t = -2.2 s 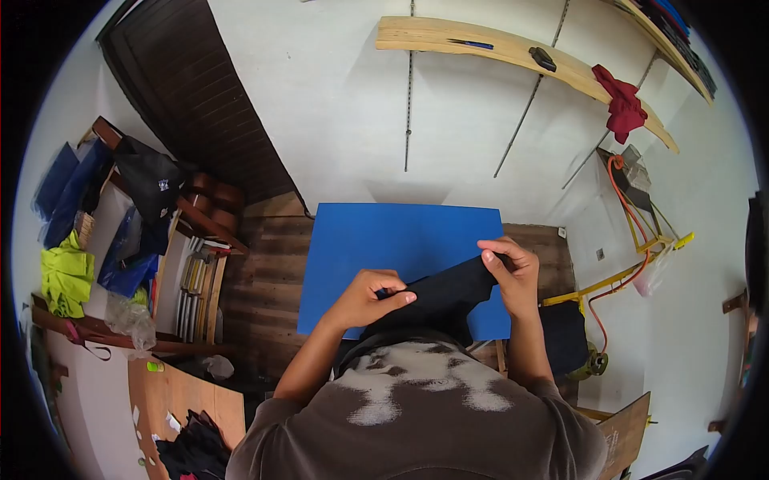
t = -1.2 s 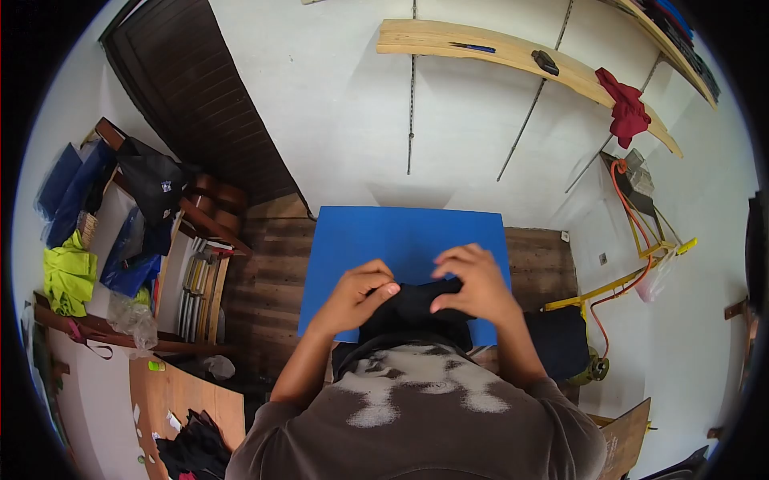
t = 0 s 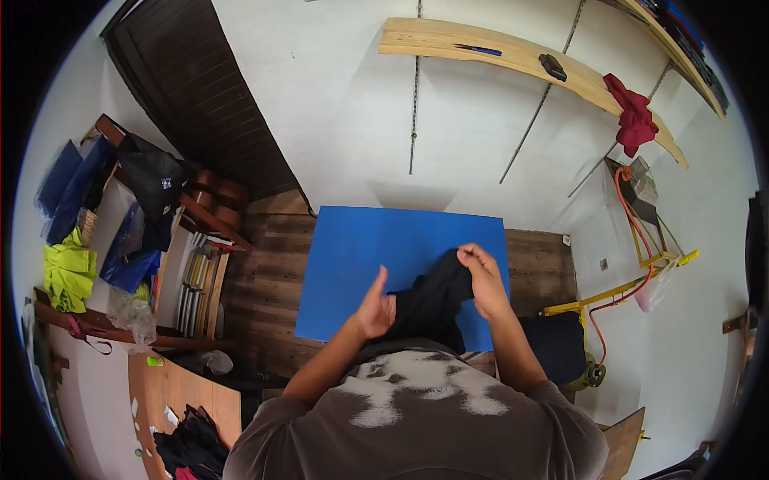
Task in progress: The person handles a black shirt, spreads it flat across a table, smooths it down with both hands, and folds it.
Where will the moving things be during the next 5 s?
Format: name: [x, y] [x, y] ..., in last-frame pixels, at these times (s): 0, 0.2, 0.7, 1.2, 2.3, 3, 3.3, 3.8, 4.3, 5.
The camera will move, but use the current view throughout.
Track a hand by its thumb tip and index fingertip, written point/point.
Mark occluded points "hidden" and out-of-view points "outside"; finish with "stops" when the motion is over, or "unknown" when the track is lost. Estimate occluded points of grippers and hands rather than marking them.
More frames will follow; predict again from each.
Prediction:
black shirt: [430, 305] [436, 310] [425, 313] [424, 310] [380, 324] [410, 318] [417, 306] [392, 306] [399, 323] [396, 331]
left hand: [386, 268]/[420, 293] [382, 295]/[388, 308] [399, 317]/[397, 325] [405, 321]/[393, 328] [343, 303]/[350, 309] [391, 310]/[398, 310] [391, 269]/[397, 268] [388, 285]/[373, 267] [381, 321]/[378, 312] [380, 314]/[382, 312]
right hand: [460, 252]/[455, 256] [483, 268]/[477, 268] [461, 310]/[461, 308] [459, 308]/[463, 307] [413, 308]/[404, 301] [433, 317]/[429, 330] [449, 273]/[442, 282] [411, 286]/[428, 278] [401, 308]/[392, 301] [391, 316]/[383, 305]

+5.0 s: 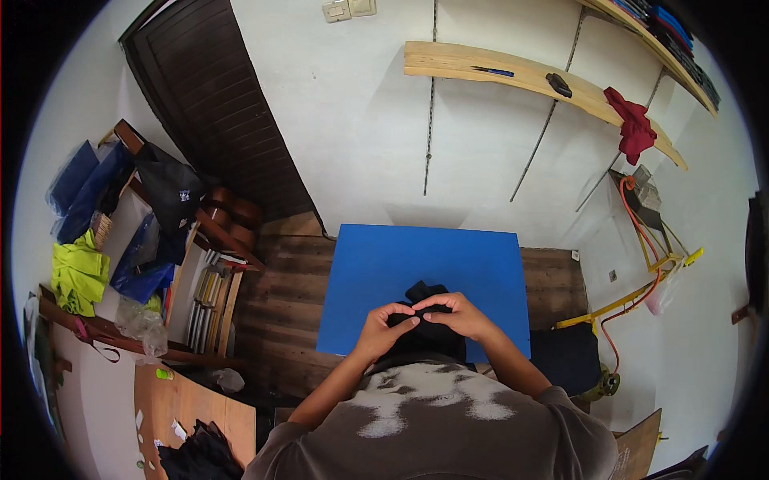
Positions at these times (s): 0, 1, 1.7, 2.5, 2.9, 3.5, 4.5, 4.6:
black shirt: [428, 334] [425, 316] [418, 314] [411, 291] [418, 295] [419, 294] [418, 301] [418, 301]
left hand: [412, 318]/[413, 317] [418, 303]/[413, 296] [414, 294]/[402, 292] [409, 256]/[397, 242] [412, 268]/[400, 249] [411, 270]/[398, 251] [408, 282]/[396, 261] [405, 282]/[395, 260]
right hand: [423, 319]/[415, 309] [425, 306]/[444, 300] [420, 295]/[441, 291] [420, 255]/[446, 251] [424, 270]/[448, 262] [425, 271]/[448, 263] [427, 280]/[451, 274] [429, 279]/[452, 271]

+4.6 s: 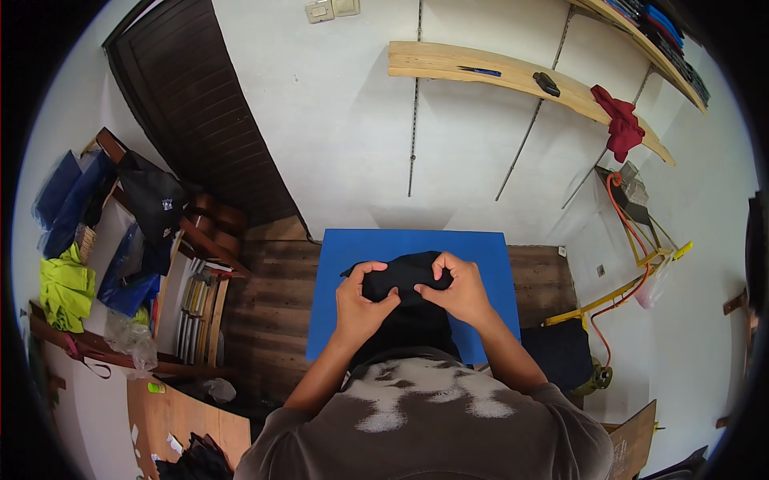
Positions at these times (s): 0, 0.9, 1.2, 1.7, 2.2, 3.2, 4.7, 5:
black shirt: [408, 310] [407, 307] [404, 309] [408, 311] [407, 311] [405, 311] [401, 312] [403, 324]
left hand: [395, 290]/[383, 268] [384, 294]/[382, 276] [378, 296]/[377, 277] [375, 298]/[382, 278] [367, 304]/[376, 281] [354, 303]/[370, 276] [384, 282]/[380, 270] [386, 299]/[385, 293]
right hand: [419, 287]/[442, 278] [435, 288]/[453, 277] [434, 289]/[451, 278] [444, 290]/[458, 281] [449, 289]/[454, 277] [466, 280]/[456, 272] [428, 282]/[429, 266] [427, 303]/[430, 290]

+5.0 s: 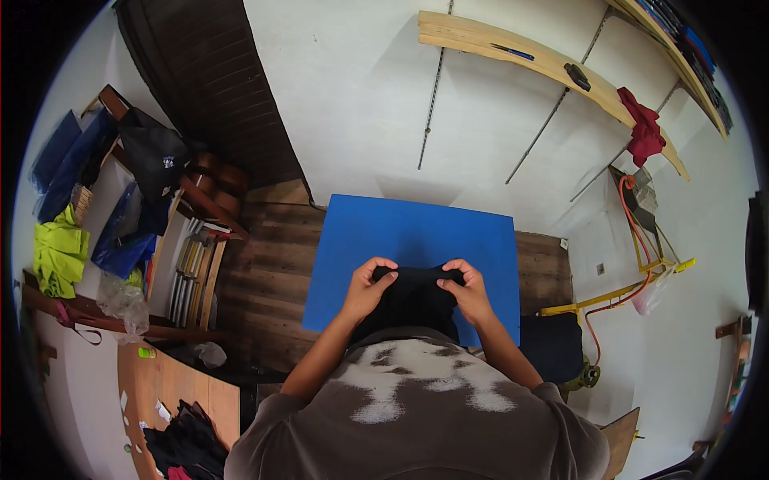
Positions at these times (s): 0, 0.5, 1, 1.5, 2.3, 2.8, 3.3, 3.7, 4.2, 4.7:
black shirt: [411, 302] [409, 303] [415, 306] [427, 292] [426, 300] [425, 298] [417, 293] [417, 291] [417, 295] [416, 298]
left hand: [395, 274]/[394, 268] [400, 286]/[399, 279] [402, 283]/[407, 281] [424, 276]/[412, 262] [417, 281]/[405, 280] [401, 277]/[395, 274] [384, 270]/[385, 264] [372, 267]/[382, 262] [367, 268]/[381, 260] [361, 278]/[381, 266]
right hand: [438, 283]/[442, 270] [425, 294]/[429, 282] [438, 282]/[430, 278] [437, 274]/[452, 262] [450, 277]/[461, 267] [462, 272]/[464, 263] [471, 263]/[463, 255] [477, 260]/[465, 254] [478, 255]/[468, 250] [491, 260]/[475, 259]

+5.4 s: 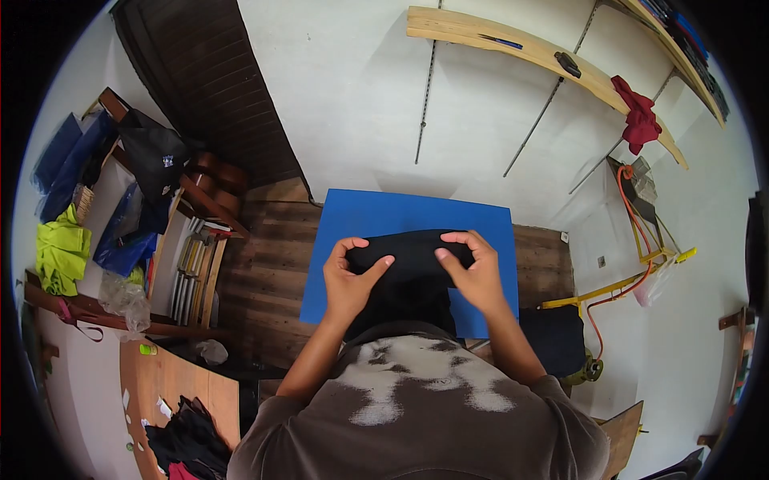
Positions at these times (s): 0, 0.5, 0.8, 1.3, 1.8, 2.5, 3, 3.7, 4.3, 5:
black shirt: [408, 278] [408, 275] [404, 273] [407, 268] [406, 299] [391, 268] [396, 240] [401, 264] [410, 285] [412, 298]
left hand: [390, 260]/[373, 246] [379, 260]/[358, 241] [358, 258]/[352, 240] [350, 252]/[360, 232] [372, 295]/[379, 292] [341, 215]/[293, 193] [368, 213]/[377, 187] [354, 241]/[409, 222] [338, 270]/[386, 258] [341, 302]/[336, 323]
right hand: [438, 253]/[445, 239] [440, 250]/[450, 234] [456, 249]/[452, 232] [481, 248]/[459, 232] [448, 296]/[438, 302] [445, 235]/[469, 229] [461, 203]/[465, 176] [460, 234]/[421, 218] [472, 262]/[440, 255] [496, 261]/[506, 257]

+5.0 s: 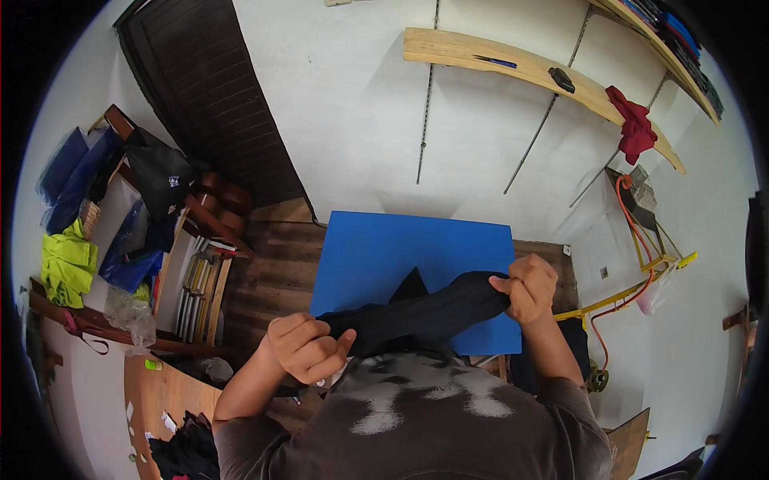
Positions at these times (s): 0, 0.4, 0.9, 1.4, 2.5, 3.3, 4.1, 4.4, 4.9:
black shirt: [411, 319] [415, 320] [394, 320] [393, 318] [411, 308] [426, 310] [401, 311] [403, 317] [424, 314]
left hand: [345, 324]/[340, 344] [344, 336]/[334, 356] [332, 294]/[382, 281] [340, 290]/[400, 290] [340, 297]/[387, 300] [383, 344]/[365, 361] [379, 284]/[393, 274] [388, 291]/[397, 281] [428, 289]/[425, 286]
right hand: [492, 282]/[501, 278] [489, 271]/[499, 266] [466, 287]/[426, 275] [467, 278]/[418, 268] [472, 274]/[478, 272] [502, 254]/[513, 256] [419, 306]/[427, 300] [421, 308]/[423, 306] [472, 286]/[471, 293]

